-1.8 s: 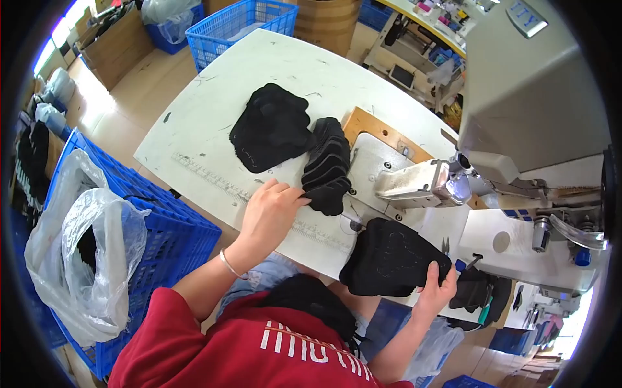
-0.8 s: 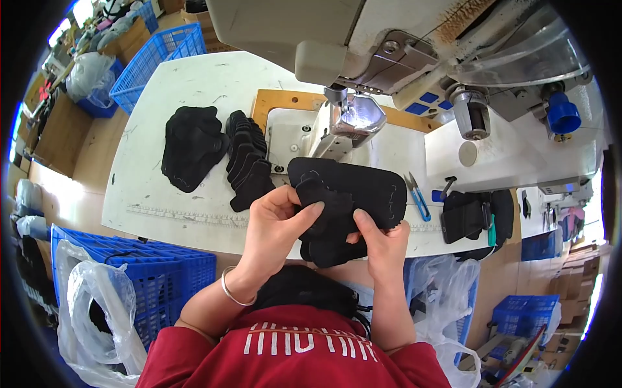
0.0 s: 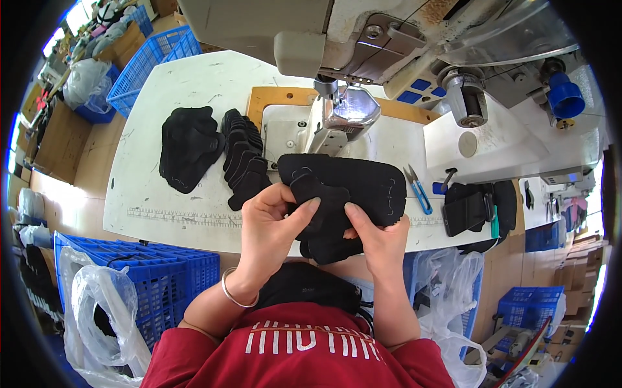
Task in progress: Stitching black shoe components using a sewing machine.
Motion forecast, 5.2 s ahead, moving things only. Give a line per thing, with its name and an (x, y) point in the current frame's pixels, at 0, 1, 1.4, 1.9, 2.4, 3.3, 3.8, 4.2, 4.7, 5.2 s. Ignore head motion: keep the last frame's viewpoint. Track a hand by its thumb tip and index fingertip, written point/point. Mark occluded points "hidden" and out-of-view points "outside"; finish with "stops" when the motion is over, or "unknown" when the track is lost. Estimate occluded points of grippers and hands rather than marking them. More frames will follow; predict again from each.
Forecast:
small black shaped fabric patch: (321, 204) (310, 168) (308, 142) (311, 141) (308, 122) (306, 121) (307, 123) (306, 123) (299, 126) (315, 122)
large black fabric shoe panel: (344, 192) (339, 164) (337, 144) (339, 144) (335, 132) (327, 121) (330, 122) (327, 122) stops
left hand: (315, 202)/(311, 202) (330, 178)/(331, 168) (327, 159)/(329, 143) (326, 153)/(330, 141) (315, 137)/(315, 133) (323, 106)/(326, 102) stops
right hand: (349, 207)/(351, 198) (345, 179)/(346, 164) (343, 157)/(345, 146) (343, 160)/(344, 147) (356, 167)/(379, 151) (362, 141)/(357, 123) (363, 142)/(360, 123) (362, 139)/(360, 122) (376, 137)/(398, 117) (332, 138)/(335, 156)

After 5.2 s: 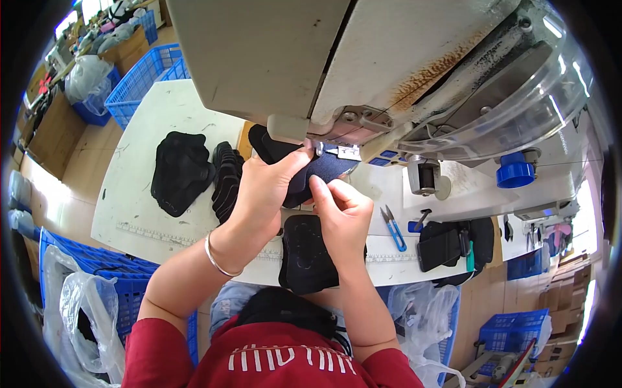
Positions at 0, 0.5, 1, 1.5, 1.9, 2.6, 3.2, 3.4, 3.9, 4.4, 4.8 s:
small black shaped fabric patch: (299, 167) (305, 173) (303, 172) (306, 174) (301, 171) (307, 175) (309, 176) (307, 176) (308, 175) (311, 172) (308, 166)
left hand: (306, 153)/(307, 145) (303, 154)/(308, 149) (309, 157)/(311, 157) (288, 164)/(295, 165) (309, 177)/(311, 176) (290, 170)/(294, 181) (294, 169)/(290, 187) (291, 168)/(287, 185) (289, 170)/(291, 181) (292, 159)/(292, 175) (316, 175)/(309, 198)
right hand: (313, 183)/(315, 199) (319, 179)/(323, 199) (334, 183)/(334, 203) (335, 186)/(327, 207) (339, 192)/(330, 203) (335, 192)/(331, 204) (337, 194)/(334, 205) (333, 193)/(332, 208) (336, 192)/(334, 204) (338, 182)/(335, 194) (332, 177)/(328, 194)

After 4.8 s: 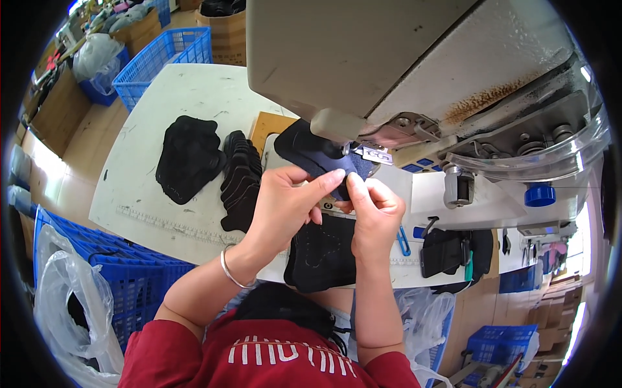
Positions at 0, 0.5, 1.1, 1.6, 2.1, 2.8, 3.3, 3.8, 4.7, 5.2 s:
small black shaped fabric patch: (328, 163) (330, 157) (331, 154) (331, 153) (328, 151) (310, 149) (314, 151) (315, 154) (310, 163) (314, 170)
large black fabric shoe panel: (324, 158) (327, 154) (331, 156) (329, 154) (321, 145) (304, 145) (304, 146) (303, 148) (295, 158) (296, 170)
left hand: (336, 173)/(326, 195) (328, 159)/(320, 173) (327, 146)/(325, 151) (324, 144)/(324, 152) (325, 149)/(325, 157) (331, 151)/(335, 167) (293, 142)/(294, 154) (292, 150)/(297, 162) (304, 173)/(309, 178) (320, 191)/(325, 190)
right hand: (351, 176)/(345, 193) (338, 175)/(331, 196) (285, 261)/(282, 262) (279, 273)/(276, 273) (281, 275)/(279, 275) (330, 197)/(342, 170) (335, 193)/(344, 164) (344, 190)/(348, 164) (361, 186)/(354, 165) (371, 185)/(358, 159)

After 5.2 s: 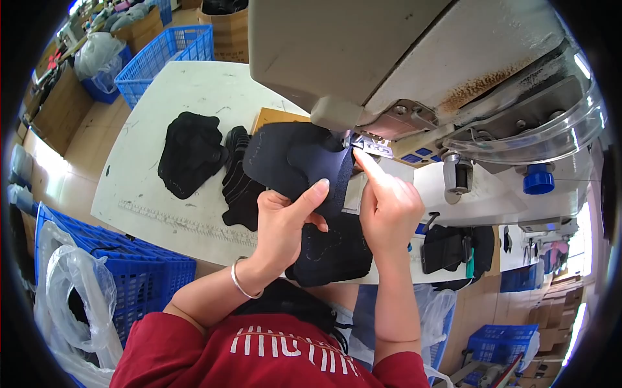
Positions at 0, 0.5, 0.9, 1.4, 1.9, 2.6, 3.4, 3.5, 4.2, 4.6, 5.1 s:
small black shaped fabric patch: (316, 164) (322, 168) (320, 166) (322, 165) (324, 158) (323, 143) (317, 133) (317, 134) (311, 138) (312, 137) (309, 143)
large black fabric shoe panel: (297, 163) (307, 170) (306, 166) (305, 166) (304, 156) (303, 137) (297, 127) (298, 129) (293, 152) (296, 156) (299, 164)
left hand: (321, 184)/(326, 184) (338, 184)/(338, 184) (337, 184)/(337, 193) (329, 186)/(330, 189) (329, 173)/(329, 173) (329, 149)/(332, 153) (328, 141)/(335, 142) (328, 145)/(336, 138) (303, 173)/(305, 156) (300, 135)/(302, 138) (302, 150)/(303, 152)
right hand: (372, 179)/(359, 152) (374, 181)/(367, 163) (349, 195)/(340, 198) (348, 193)/(341, 198) (348, 182)/(343, 192) (343, 170)/(336, 182) (330, 203)/(322, 205) (328, 207)/(321, 209) (348, 192)/(350, 188) (334, 182)/(343, 157) (339, 180)/(345, 154)

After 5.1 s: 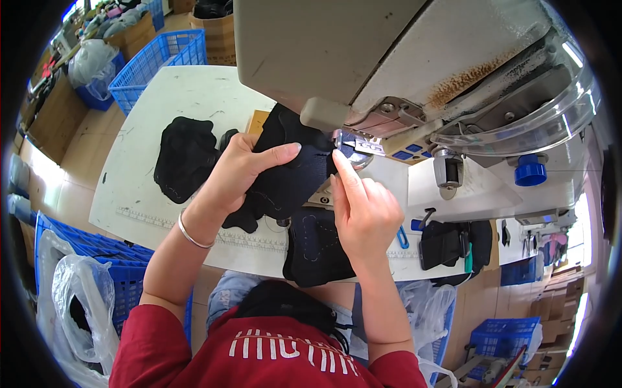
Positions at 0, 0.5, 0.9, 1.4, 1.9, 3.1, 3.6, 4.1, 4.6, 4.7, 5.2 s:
small black shaped fabric patch: (303, 144) (302, 157) (303, 163) (308, 167) (313, 169) (316, 172) (317, 172) (316, 168) (314, 158) (313, 157) (315, 152)
large black fabric shoe panel: (294, 165) (305, 176) (310, 182) (320, 180) (328, 182) (330, 183) (332, 182) (329, 178) (328, 172) (327, 173) (327, 168)
left hand: (297, 150)/(297, 153) (306, 163)/(311, 170) (314, 174)/(317, 175) (332, 186)/(335, 187) (337, 185)/(339, 184) (333, 175)/(336, 165) (337, 184)/(338, 175) (337, 181)/(339, 172) (338, 172)/(339, 168) (335, 170)/(338, 170) (324, 153)/(328, 166)
right hand: (334, 179)/(339, 153) (341, 181)/(347, 158) (347, 193)/(349, 164) (370, 180)/(364, 161) (416, 176)/(404, 174) (571, 215)/(569, 207) (401, 169)/(385, 173) (365, 171)/(363, 159) (387, 170)/(401, 158) (385, 174)/(397, 162) (351, 196)/(352, 179)

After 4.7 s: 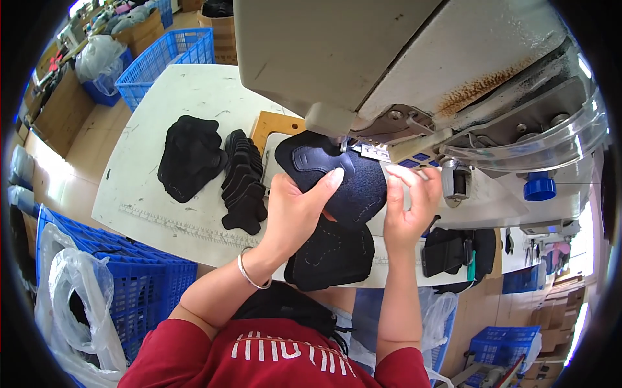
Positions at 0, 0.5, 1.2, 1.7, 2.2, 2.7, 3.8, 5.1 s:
small black shaped fabric patch: (319, 161) (320, 155) (316, 140) (315, 137) (314, 137) (317, 142) (317, 138) (186, 154)
large black fabric shoe panel: (332, 178) (332, 173) (332, 165) (332, 162) (335, 160) (335, 158) (331, 153) (187, 160)
left hand: (341, 175)/(344, 175) (329, 158)/(334, 171) (327, 144)/(334, 154) (326, 148)/(335, 157) (320, 142)/(327, 146) (315, 148)/(315, 148) (322, 154)/(323, 157) (237, 212)/(229, 203)
right hand: (392, 181)/(404, 168) (356, 202)/(357, 184) (360, 186)/(358, 172) (371, 178)/(368, 164) (355, 183)/(355, 166) (363, 182)/(362, 165) (401, 169)/(385, 167) (387, 237)/(400, 221)

